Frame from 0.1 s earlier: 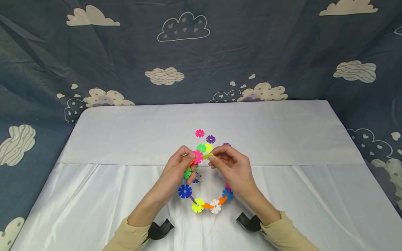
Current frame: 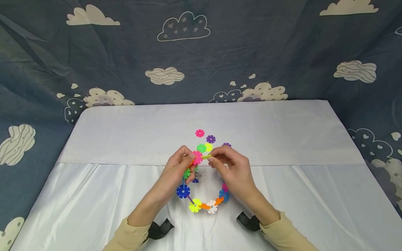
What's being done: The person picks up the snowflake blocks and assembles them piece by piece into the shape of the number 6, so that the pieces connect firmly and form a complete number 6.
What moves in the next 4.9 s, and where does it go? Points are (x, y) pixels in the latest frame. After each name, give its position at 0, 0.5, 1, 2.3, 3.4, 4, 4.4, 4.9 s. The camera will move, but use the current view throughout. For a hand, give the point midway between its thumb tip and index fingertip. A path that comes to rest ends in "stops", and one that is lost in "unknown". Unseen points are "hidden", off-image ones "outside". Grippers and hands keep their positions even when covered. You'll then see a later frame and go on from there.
multicolored ring of linked snowflake blocks: (203, 186) (205, 187) (204, 180) (205, 175) (206, 177) (203, 172) (204, 173) (201, 169)
yellow snowflake block: (207, 157) (205, 159) (196, 151) (201, 156) (202, 156) (203, 161) (203, 158) (201, 155)
left hand: (200, 158) (201, 159) (193, 154) (199, 154) (200, 155) (201, 160) (201, 157) (199, 155)
right hand: (215, 159) (213, 161) (224, 145) (220, 154) (221, 154) (219, 161) (219, 156) (225, 148)

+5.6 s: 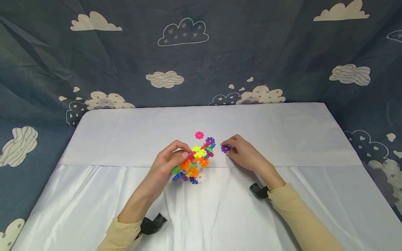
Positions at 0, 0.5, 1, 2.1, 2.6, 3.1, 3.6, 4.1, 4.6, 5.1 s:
multicolored ring of linked snowflake blocks: (193, 164) (195, 161) (191, 154) (189, 162) (190, 165) (197, 168) (191, 171) (192, 174) (193, 176) (194, 177)
yellow snowflake block: (199, 152) (200, 155) (199, 153) hidden hidden (199, 160) (191, 153) (189, 154) (191, 155) (192, 156)
purple snowflake block: (225, 149) (228, 149) (216, 151) (205, 160) (203, 159) (194, 154) (185, 146) (187, 145) (188, 146) (190, 147)
left hand: (194, 154) (199, 157) (200, 160) (203, 168) (207, 162) (205, 156) (194, 147) (194, 148) (195, 148) (197, 149)
right hand: (230, 149) (233, 148) (223, 151) (209, 158) (209, 156) (225, 146) (222, 141) (215, 141) stops

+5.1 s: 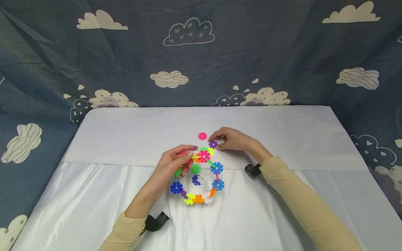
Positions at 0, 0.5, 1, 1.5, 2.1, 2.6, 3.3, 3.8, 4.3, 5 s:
multicolored ring of linked snowflake blocks: (197, 178) (198, 179) (201, 172) (203, 177) (202, 180) (202, 181) (188, 171) (185, 172) (188, 171) (202, 187)
yellow snowflake block: (195, 157) (198, 158) (205, 164) (208, 169) (206, 173) (201, 173) (179, 157) (175, 157) (179, 157) (197, 170)
purple snowflake block: (193, 149) (195, 150) (200, 157) (202, 162) (200, 165) hidden hidden hidden hidden hidden
purple snowflake block: (213, 144) (218, 146) (219, 147) (213, 156) (207, 160) (204, 158) (177, 143) (175, 142) (179, 143) (200, 155)
white snowflake block: (202, 179) (202, 179) (202, 179) (202, 179) (202, 179) (202, 179) (202, 179) (201, 179) (206, 169) (216, 147)
left hand: (201, 150) (203, 153) (209, 159) (213, 164) (212, 168) (211, 162) (183, 147) (179, 146) (184, 147) (203, 160)
right hand: (219, 144) (223, 146) (227, 147) (222, 155) (215, 160) (213, 158) (216, 166) (213, 177) (218, 169) (222, 149)

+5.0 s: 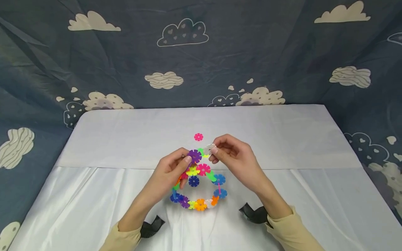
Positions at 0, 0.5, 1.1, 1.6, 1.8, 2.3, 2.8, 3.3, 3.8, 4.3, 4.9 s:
multicolored ring of linked snowflake blocks: (199, 188) (200, 193) (202, 200) (199, 202) (198, 200) (168, 181) (150, 161) (165, 160) (173, 160) (180, 161) (180, 164)
yellow snowflake block: (193, 171) (195, 175) (194, 179) (191, 179) (190, 177) (161, 164) (139, 148) (154, 148) (169, 155) hidden hidden
purple snowflake block: (195, 157) (197, 160) (198, 165) (196, 165) (195, 163) (163, 150) (137, 135) (152, 135) (167, 141) (181, 152) (185, 157)
white snowflake block: (210, 149) (207, 152) (205, 158) (201, 161) (201, 158) (169, 143) (141, 126) (156, 125) (175, 137) (190, 149) (194, 154)
green snowflake block: (192, 170) (192, 170) (192, 170) (192, 170) (192, 170) (192, 170) (192, 170) (193, 169) (206, 145) (209, 147) (203, 151)
left hand: (199, 161) (202, 164) (204, 167) (201, 166) (201, 164) (169, 151) (144, 135) (159, 135) (178, 145) (191, 157) (195, 161)
right hand: (217, 150) (215, 152) (212, 158) (209, 160) (208, 160) (209, 154) (199, 165) (199, 168) (210, 145) (216, 148) (211, 152)

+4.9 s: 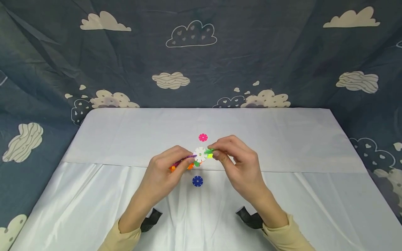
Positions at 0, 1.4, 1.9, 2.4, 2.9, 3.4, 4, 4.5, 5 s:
multicolored ring of linked snowflake blocks: (185, 163) (194, 188) (189, 190) (189, 190) (188, 187) (189, 187) (189, 187) (179, 183) (176, 178)
yellow snowflake block: hidden (188, 172) (186, 174) (187, 176) (185, 176) (186, 174) (182, 181) (169, 171) (163, 166)
purple snowflake block: (191, 157) (193, 160) (192, 162) (193, 163) (192, 163) (192, 162) (187, 169) (169, 158) (157, 152)
white snowflake block: (200, 154) (200, 156) (198, 157) (199, 160) (198, 159) (200, 160) (184, 154) (169, 149) (156, 142)
green snowflake block: (210, 151) (209, 150) (206, 152) (206, 154) (205, 154) (206, 152) (198, 153) (172, 140) (156, 132)
dark blue snowflake block: (198, 181) (198, 181) (198, 181) (198, 181) (198, 181) (198, 181) (198, 181) (198, 181) (208, 203)
left hand: (201, 161) (199, 160) (199, 161) (200, 163) (199, 163) (199, 162) (203, 156) (179, 143) (164, 135)
right hand: (217, 153) (214, 148) (211, 152) (211, 154) (209, 156) (210, 154) (208, 152) (215, 159) (213, 204)

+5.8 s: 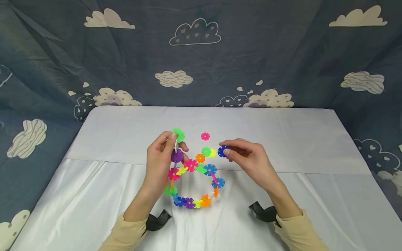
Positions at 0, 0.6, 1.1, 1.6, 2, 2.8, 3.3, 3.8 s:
multicolored ring of linked snowflake blocks: (195, 185) (208, 206) (206, 208) (203, 203) (202, 198) (199, 181) (199, 182) (200, 179)
yellow snowflake block: (182, 170) (198, 186) (198, 188) (196, 186) (195, 182) (187, 169) stops
purple snowflake block: (177, 155) (198, 170) (199, 173) (197, 172) (194, 167) (183, 157) stops
white snowflake block: (177, 145) (200, 160) (201, 163) (200, 161) (196, 159) (184, 149) stops
green snowflake block: (178, 135) (204, 150) (206, 153) (205, 153) (200, 150) (186, 138) stops
dark blue snowflake block: (224, 151) (220, 147) (217, 149) (213, 151) (211, 147) (194, 133) stops
green snowflake block: (206, 152) (206, 152) (206, 152) (206, 152) (206, 152) (206, 152) (209, 150) (217, 140)
left hand: (185, 138) (210, 154) (213, 156) (212, 156) (208, 153) (192, 141) stops
right hand: (228, 150) (228, 148) (225, 150) (222, 153) (223, 147) (212, 148) (214, 150) (222, 140)

